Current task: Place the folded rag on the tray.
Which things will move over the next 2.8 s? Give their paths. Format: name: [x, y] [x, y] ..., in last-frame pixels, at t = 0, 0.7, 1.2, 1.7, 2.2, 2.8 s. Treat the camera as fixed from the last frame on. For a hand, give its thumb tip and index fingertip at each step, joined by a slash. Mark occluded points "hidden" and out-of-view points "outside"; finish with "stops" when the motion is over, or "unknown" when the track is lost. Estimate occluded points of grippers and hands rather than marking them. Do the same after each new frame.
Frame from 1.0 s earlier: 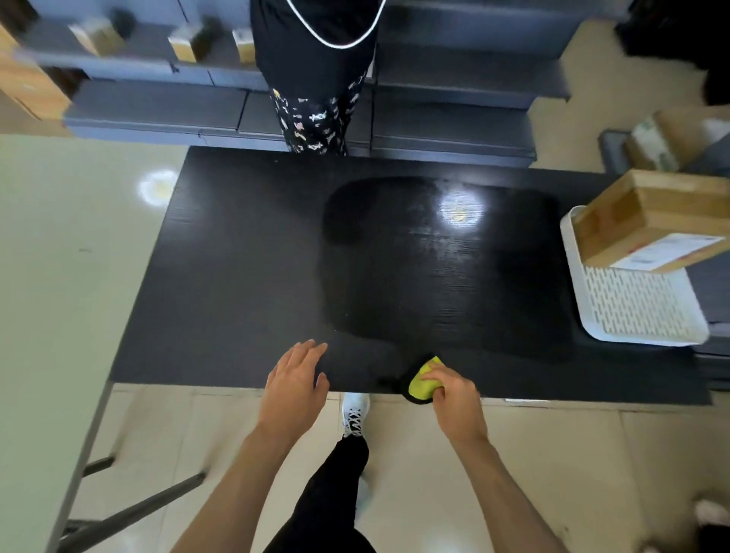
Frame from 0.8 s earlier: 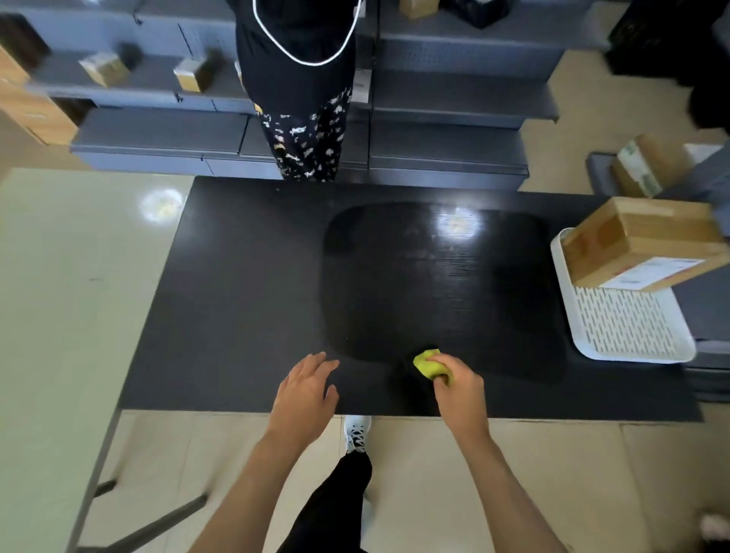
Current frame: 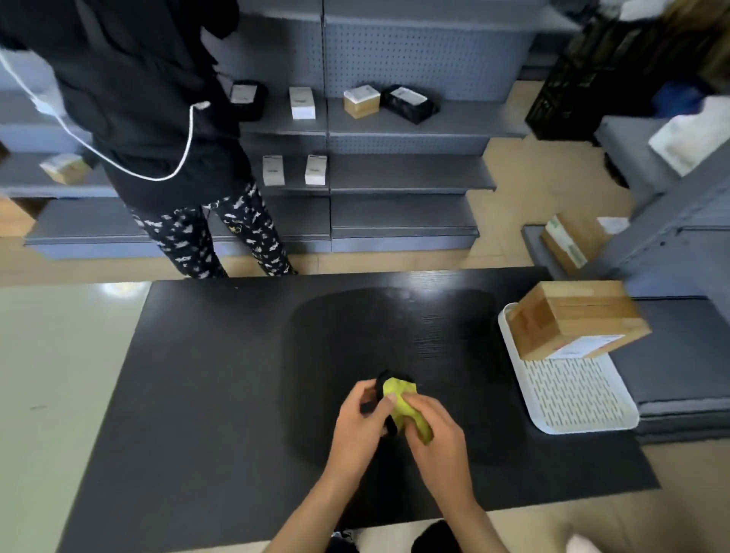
yellow-green rag with black edging: [403, 405] [510, 384] [560, 380] [602, 395] [593, 399] [585, 401]
left hand: [393, 396]/[393, 386] [486, 371]/[482, 359] [544, 373]/[537, 379] [583, 390]/[585, 367] [585, 416]/[578, 385] [568, 416]/[569, 384]
right hand: [406, 427]/[402, 396] [521, 377]/[528, 353] [575, 365]/[579, 355] [612, 400]/[610, 370] [619, 420]/[601, 379] [613, 415]/[593, 386]

